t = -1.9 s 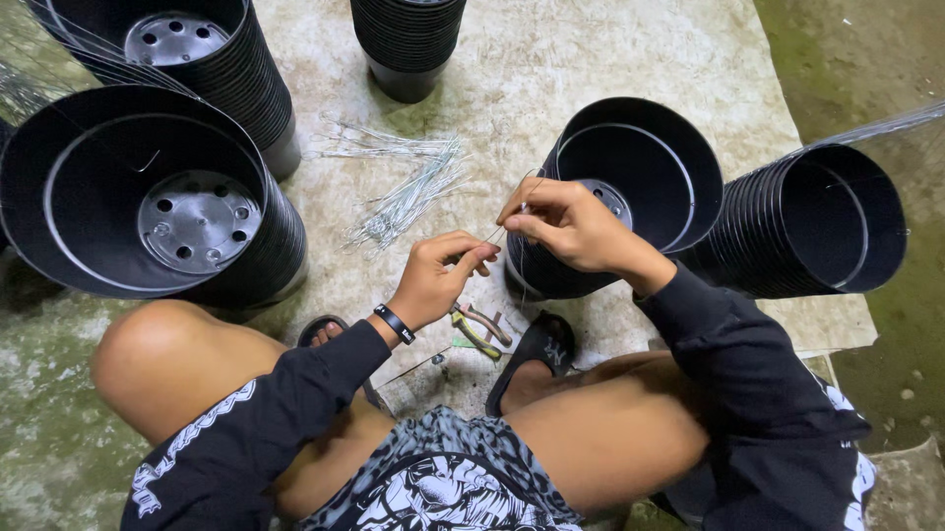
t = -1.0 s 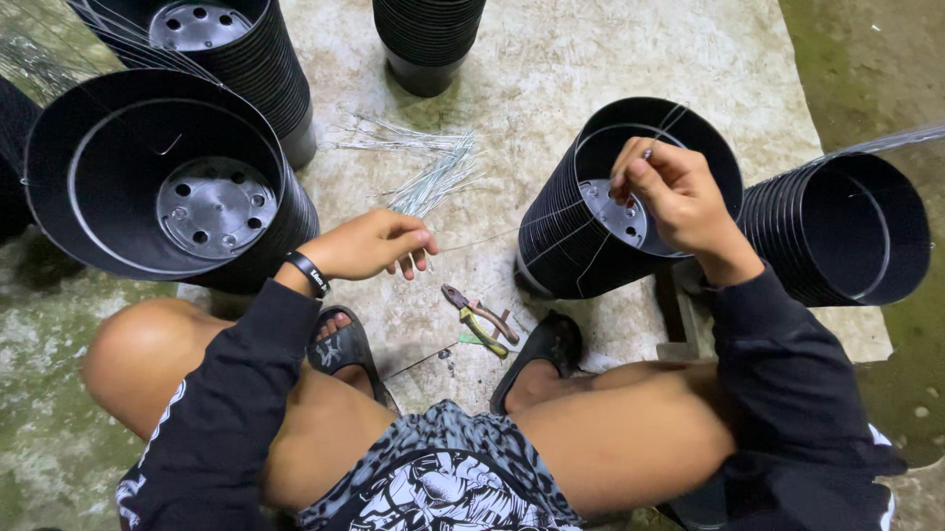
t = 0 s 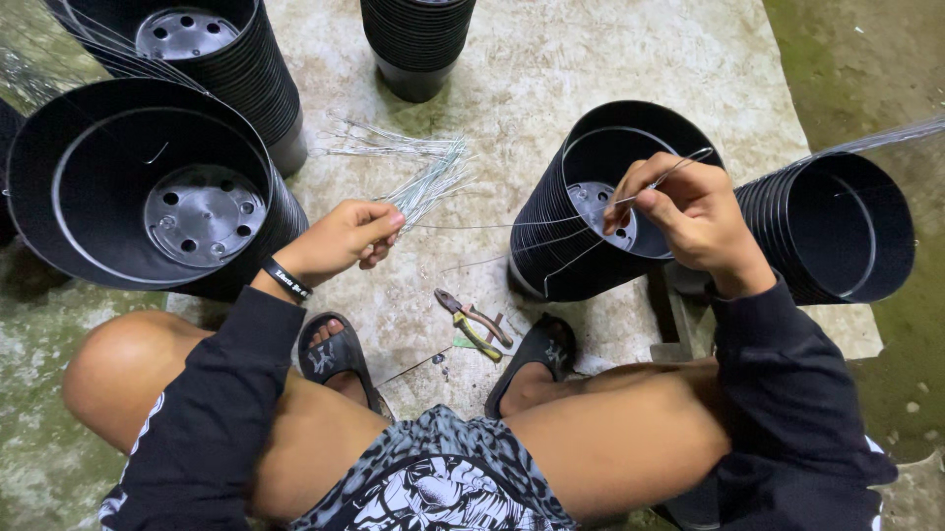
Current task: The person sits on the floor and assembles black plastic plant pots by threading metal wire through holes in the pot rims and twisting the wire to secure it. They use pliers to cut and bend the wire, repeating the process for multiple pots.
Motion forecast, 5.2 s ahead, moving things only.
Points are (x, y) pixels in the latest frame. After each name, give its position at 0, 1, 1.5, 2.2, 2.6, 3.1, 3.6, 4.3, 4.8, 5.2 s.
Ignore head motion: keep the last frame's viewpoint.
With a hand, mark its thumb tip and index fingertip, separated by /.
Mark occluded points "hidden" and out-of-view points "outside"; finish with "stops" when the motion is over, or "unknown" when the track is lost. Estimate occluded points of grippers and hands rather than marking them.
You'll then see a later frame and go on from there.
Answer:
three-strand wire hanger: (608, 211) (600, 155) (592, 130) (504, 30) (495, 95) (457, 285) (446, 288) (372, 180) (714, 49) (752, 64)
black plastic plant pot: (632, 187) (632, 187) (632, 187) (632, 187) (632, 187) (632, 187) (632, 187) (632, 187) (632, 187) (612, 181)
left hand: (401, 220)/(393, 242) (397, 196)/(399, 206) (357, 163)/(366, 177) (334, 145)/(346, 163) (364, 155)/(389, 139) (339, 130)/(355, 132) (341, 131)/(339, 142) (355, 61)/(352, 53) (570, 251)/(593, 213) (573, 257)/(565, 252)
right hand: (639, 196)/(628, 201) (702, 110)/(670, 125) (588, 198)/(559, 199) (582, 230)/(571, 238) (583, 258)/(584, 274) (551, 291)/(553, 306) (530, 287)/(547, 291) (531, 259)/(535, 268) (673, 103)/(656, 114) (712, 107)/(695, 118)

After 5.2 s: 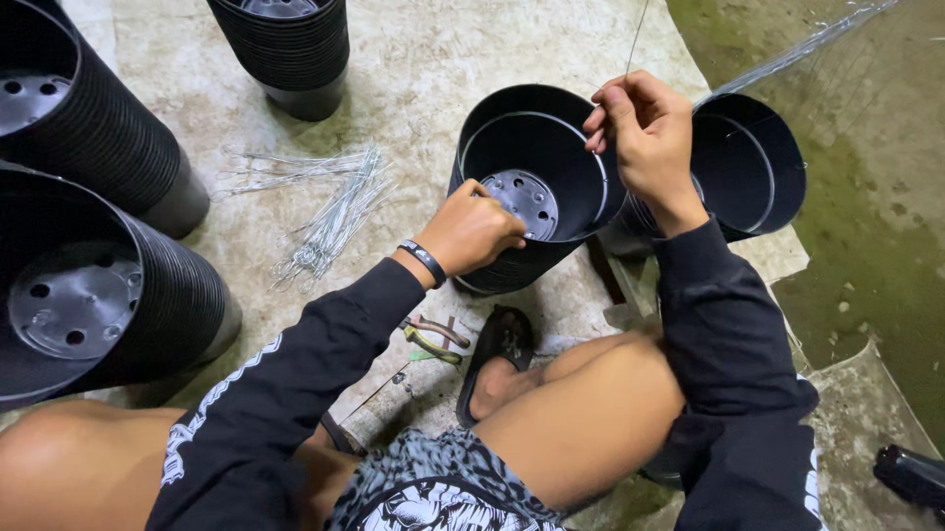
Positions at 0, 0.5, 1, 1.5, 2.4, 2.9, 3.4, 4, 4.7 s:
three-strand wire hanger: (633, 44) (701, 3) outside outside outside (320, 23) (317, 39) (278, 53) (269, 42)
black plastic plant pot: (536, 173) (562, 138) (446, 176) (344, 234) (373, 256) (372, 257) (372, 257) (353, 260) (349, 260)
left hand: (519, 247)/(510, 243) (551, 234)/(545, 234) (419, 300)/(419, 288) (407, 337)/(413, 306) (451, 375)/(434, 319) (212, 161)/(228, 136) (251, 191)/(254, 189) stops
right hand: (608, 88)/(596, 100) (671, 32)/(656, 51) (607, 11)/(591, 44) (490, 65)/(482, 82) (498, 115)/(492, 128) (524, 157)/(523, 170) (512, 177)/(504, 184) (469, 204)/(463, 210) (465, 200)/(457, 204)

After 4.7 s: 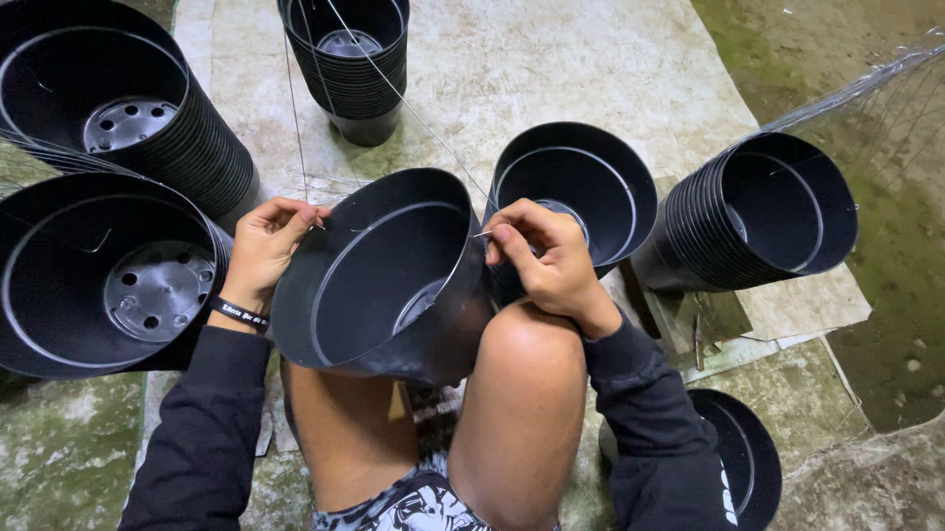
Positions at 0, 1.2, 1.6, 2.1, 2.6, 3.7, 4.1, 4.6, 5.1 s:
three-strand wire hanger: (337, 89) (354, 95) (387, 71) (418, 56) (414, 60) (435, 64) (449, 50) (410, 61) (404, 57)
black plastic plant pot: (387, 280) (390, 282) (403, 269) (404, 268) (407, 268) (415, 266) (424, 257) stops
left hand: (309, 210)/(314, 212) (303, 212)/(304, 214) (300, 222)/(299, 225) (319, 234)/(314, 235) (321, 228)/(318, 229) (336, 231)/(331, 233) (344, 224)/(338, 226) (350, 223)/(344, 226) (352, 214)/(347, 215)
right hand: (498, 232)/(489, 235) (485, 213)/(479, 221) (491, 189)/(489, 201) (478, 182)/(479, 202) (477, 185)/(480, 202) (491, 193)/(487, 174) (485, 202)/(506, 184) (483, 188)/(486, 186) (471, 188)/(479, 183)

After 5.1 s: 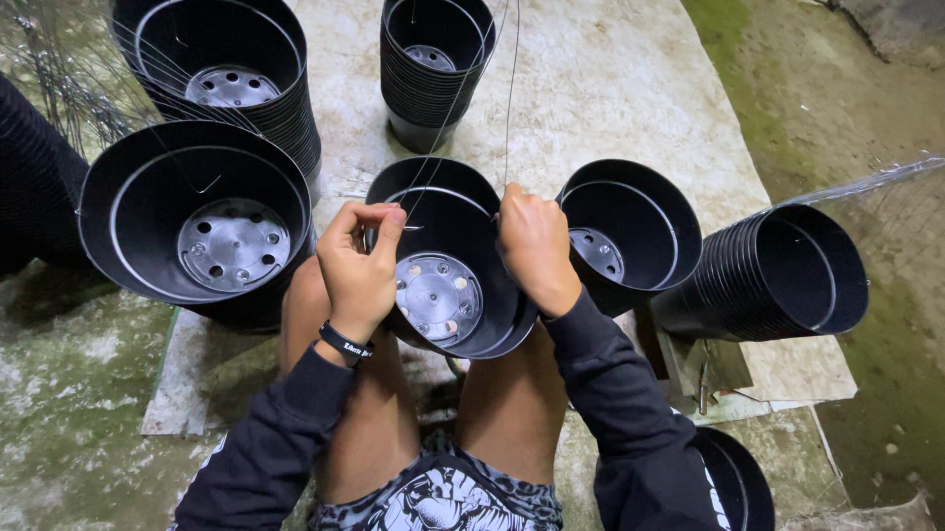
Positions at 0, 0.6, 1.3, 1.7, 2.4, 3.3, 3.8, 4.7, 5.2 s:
three-strand wire hanger: (472, 86) (518, 76) (470, 93) (430, 76) (399, 121) (411, 110) (413, 112) (420, 110) (423, 107)
left hand: (398, 214)/(393, 214) (397, 210)/(390, 212) (361, 189)/(354, 189) (344, 179)/(335, 183) (404, 209)/(395, 208) (411, 219)/(402, 215) stops
right hand: (504, 211)/(512, 208) (503, 199)/(519, 206) (376, 313)/(419, 278) (359, 286)/(363, 285) (499, 254)/(508, 237) (499, 259)/(510, 243) (498, 259)/(509, 243) (493, 261)/(503, 243) (487, 265)/(496, 246)

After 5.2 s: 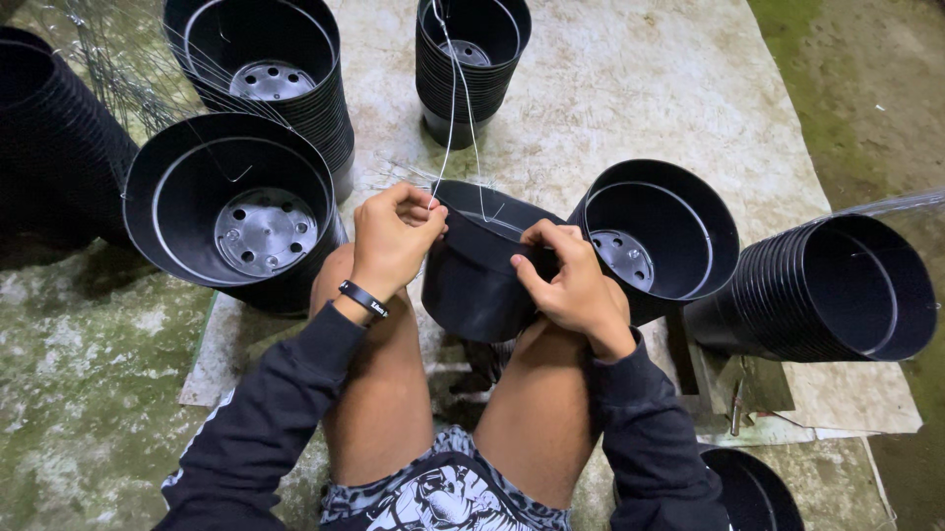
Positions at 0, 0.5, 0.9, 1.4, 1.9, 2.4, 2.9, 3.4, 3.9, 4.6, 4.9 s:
three-strand wire hanger: (458, 100) (443, 107) (466, 107) (490, 120) (492, 155) (488, 157) (486, 154) (483, 157) (485, 156) (486, 154) (494, 154)
left hand: (443, 209)/(436, 209) (432, 214)/(426, 184) (442, 259)/(454, 205) (466, 319)/(483, 272) (483, 347)/(483, 281) (475, 337)/(465, 307) (472, 329)/(455, 308) (466, 321)/(448, 303) (466, 311)/(450, 304) (473, 306)/(460, 302) (476, 304)/(461, 301)
right hand: (516, 262)/(527, 243) (513, 264)/(522, 245) (534, 277)/(541, 265) (539, 35)/(486, 7) (508, 19)/(469, 50) (500, 16)/(466, 45) (496, 9)/(463, 36) (493, 10)/(461, 32) (481, 9)/(456, 32) outside/(497, 20) outside/(519, 20)

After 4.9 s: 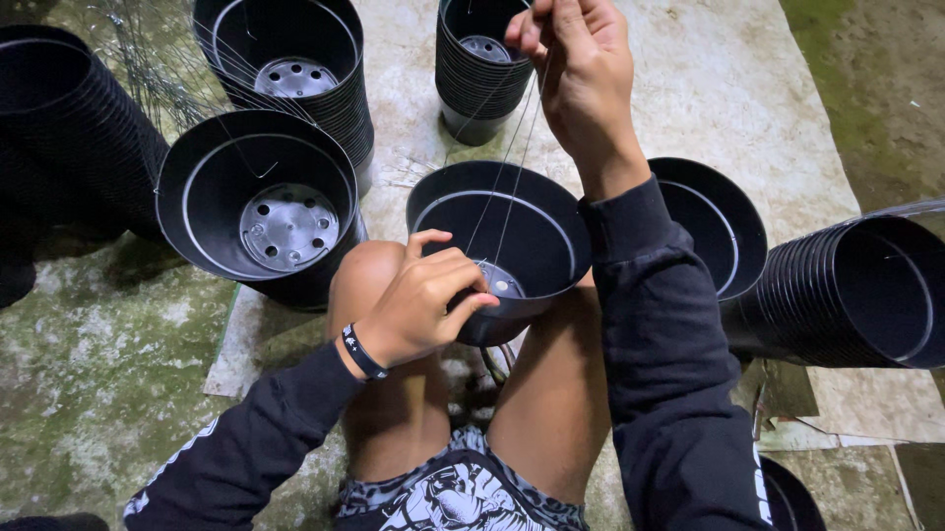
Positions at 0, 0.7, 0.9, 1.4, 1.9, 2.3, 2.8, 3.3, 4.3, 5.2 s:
three-strand wire hanger: (512, 150) (491, 150) (494, 142) (512, 138) (511, 140) (508, 139) (504, 143) (499, 144) (465, 150) (492, 159)
black plastic plant pot: (498, 251) (495, 255) (494, 255) (495, 258) (496, 259) (496, 258) (498, 259) (498, 256) (500, 256) (563, 133)
left hand: (492, 301)/(477, 298) (498, 298)/(482, 295) (499, 295)/(485, 290) (496, 294)/(490, 283) (493, 286)/(490, 280) (487, 285)/(487, 291) (479, 295)/(490, 293) (476, 303)/(482, 284) (490, 312)/(486, 298) (487, 191)/(475, 192)
right hand: outside/(539, 15) (544, 43)/(540, 8) (524, 180)/(512, 170) (505, 261)/(504, 261) (503, 260)/(504, 262) (503, 259)/(503, 267) (502, 250)/(503, 264) (500, 265)/(498, 270) (536, 324)/(538, 310) (524, 233)/(524, 232)

